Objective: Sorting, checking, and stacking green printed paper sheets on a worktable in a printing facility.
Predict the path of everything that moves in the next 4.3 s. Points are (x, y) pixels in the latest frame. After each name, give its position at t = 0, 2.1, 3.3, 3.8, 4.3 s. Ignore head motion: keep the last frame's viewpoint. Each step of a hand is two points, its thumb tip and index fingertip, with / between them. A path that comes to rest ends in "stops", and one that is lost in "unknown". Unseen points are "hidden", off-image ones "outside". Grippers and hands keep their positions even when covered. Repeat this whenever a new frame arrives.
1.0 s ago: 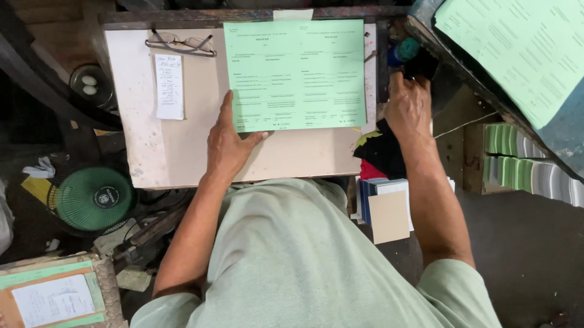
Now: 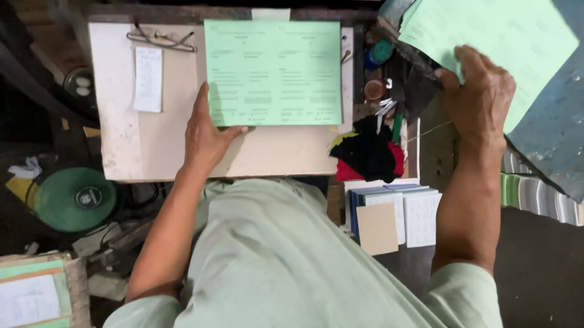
green printed sheet: (493, 46) outside hidden outside (252, 75)
green printed sheet: hidden outside (420, 59) outside outside
large metal press flywheel: (32, 77) hidden outside stops
right hand: (444, 72)/(456, 57) outside (447, 127)/(441, 122) outside outside

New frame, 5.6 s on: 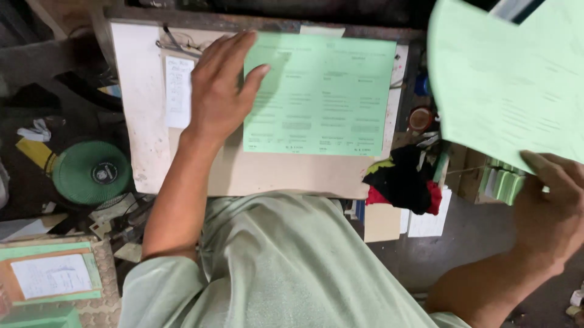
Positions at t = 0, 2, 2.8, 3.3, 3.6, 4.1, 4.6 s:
green printed sheet: (506, 91) hidden (287, 46) (306, 100) stops
bunch of green printed sheets: hidden hidden (575, 75) (575, 75) (575, 75) (552, 97) (453, 36)
right hand: (540, 183)/(527, 169) (545, 161)/(544, 143) outside (409, 77)/(423, 55) (532, 151)/(568, 139) (547, 196)/(536, 186) (488, 109)/(477, 104)

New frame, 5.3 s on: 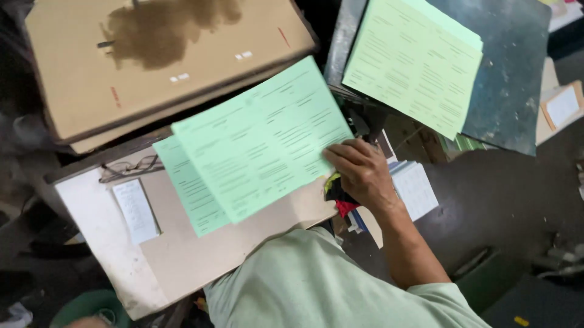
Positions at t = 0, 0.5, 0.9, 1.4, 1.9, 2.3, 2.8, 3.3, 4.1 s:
bunch of green printed sheets: (263, 138) (379, 85) (407, 73) (438, 57) (430, 63) (368, 114) (281, 207) (283, 207) (277, 215)
pale green printed sheet: hidden hidden hidden hidden hidden (545, 94) (545, 94) (471, 91) hidden
left hand: (244, 235)/(227, 209) (345, 211)/(332, 192) (83, 148)/(78, 145) (134, 246)/(108, 237) (222, 219)/(205, 194) (287, 178)/(298, 162) (251, 214)/(245, 196) (264, 223)/(207, 184) (222, 225)/(229, 213)
right hand: (345, 161)/(329, 150) (437, 127)/(435, 122) (444, 121)/(446, 111) (444, 125)/(448, 113) (444, 129)/(451, 128) (393, 181)/(387, 168) (393, 166)/(408, 148) (426, 132)/(436, 114) (315, 249)/(304, 231)

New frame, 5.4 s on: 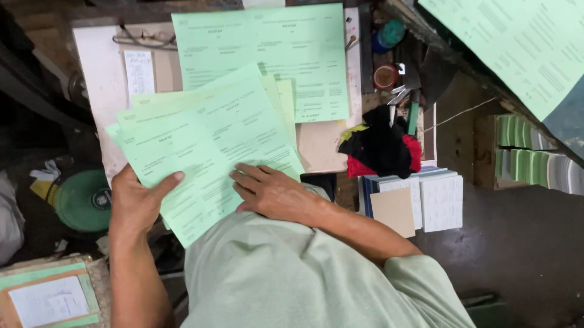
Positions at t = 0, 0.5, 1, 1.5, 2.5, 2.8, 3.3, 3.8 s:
bunch of green printed sheets: (210, 150) (195, 167) (208, 160) (195, 158) (101, 202) (105, 298) (100, 310) (96, 311)
left hand: (176, 175)/(166, 156) (141, 201)/(38, 180) (169, 183)/(156, 172) (150, 190)/(140, 182) (133, 257)/(127, 255) (143, 296)/(139, 300) (141, 307)/(140, 302) (134, 296)/(139, 293)
right hand: (249, 206)/(241, 182) (268, 159)/(289, 108) (233, 172)/(230, 139) (236, 161)/(230, 137) (223, 177)/(216, 163) (244, 174)/(240, 161) (267, 169)/(262, 158) (272, 164)/(267, 149)

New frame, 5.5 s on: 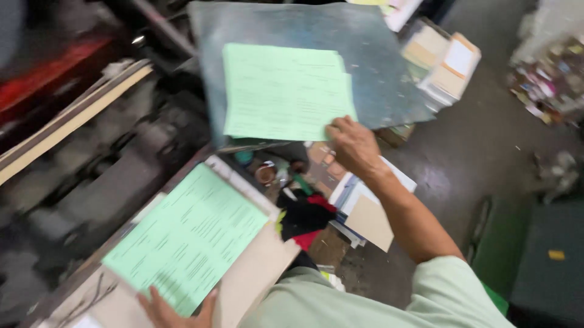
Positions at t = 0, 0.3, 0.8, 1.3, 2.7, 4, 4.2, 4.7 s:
green printed sheet: (287, 100) (288, 97) (161, 159) (66, 151) hidden (166, 253) stops
green printed sheet: hidden hidden (260, 102) (260, 102) (309, 100) hidden hidden hidden
green printed sheet: hidden hidden hidden hidden hidden (265, 122) (265, 122) (294, 125)
left hand: (214, 297)/(147, 288) (141, 284)/(83, 277) outside unknown
right hand: (340, 139)/(331, 135) (328, 139)/(326, 132) (237, 152)/(227, 155) (143, 131)/(137, 134) (368, 138)/(361, 140) (211, 178)/(203, 153) (302, 153)/(307, 128) (356, 146)/(351, 145)

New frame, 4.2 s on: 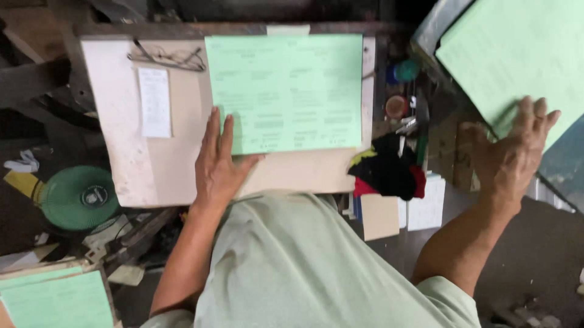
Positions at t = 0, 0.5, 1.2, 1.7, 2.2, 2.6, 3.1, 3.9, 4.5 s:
green printed sheet: hidden hidden outside (252, 105) (274, 105) (274, 105) (274, 105) hidden hidden
green printed sheet: (516, 64) (502, 88) outside outside outside outside outside (271, 100) (285, 92)
green printed sheet: hidden hidden (507, 62) (507, 62) (507, 62) (480, 76) (408, 39) outside hidden
green printed sheet: hidden hidden hidden hidden hidden hidden (476, 10) (476, 10) (564, 42)
left hand: (261, 158)/(228, 117) (245, 157)/(214, 112) (229, 26)/outside (229, 167)/(216, 139) (247, 163)/(222, 115) (322, 123)/(313, 78) (296, 31)/(288, 0) (247, 168)/(207, 118) (257, 153)/(231, 108)
right hand: (465, 122)/(508, 103) (512, 163)/(508, 157) (396, 34)/(377, 38) outside unknown

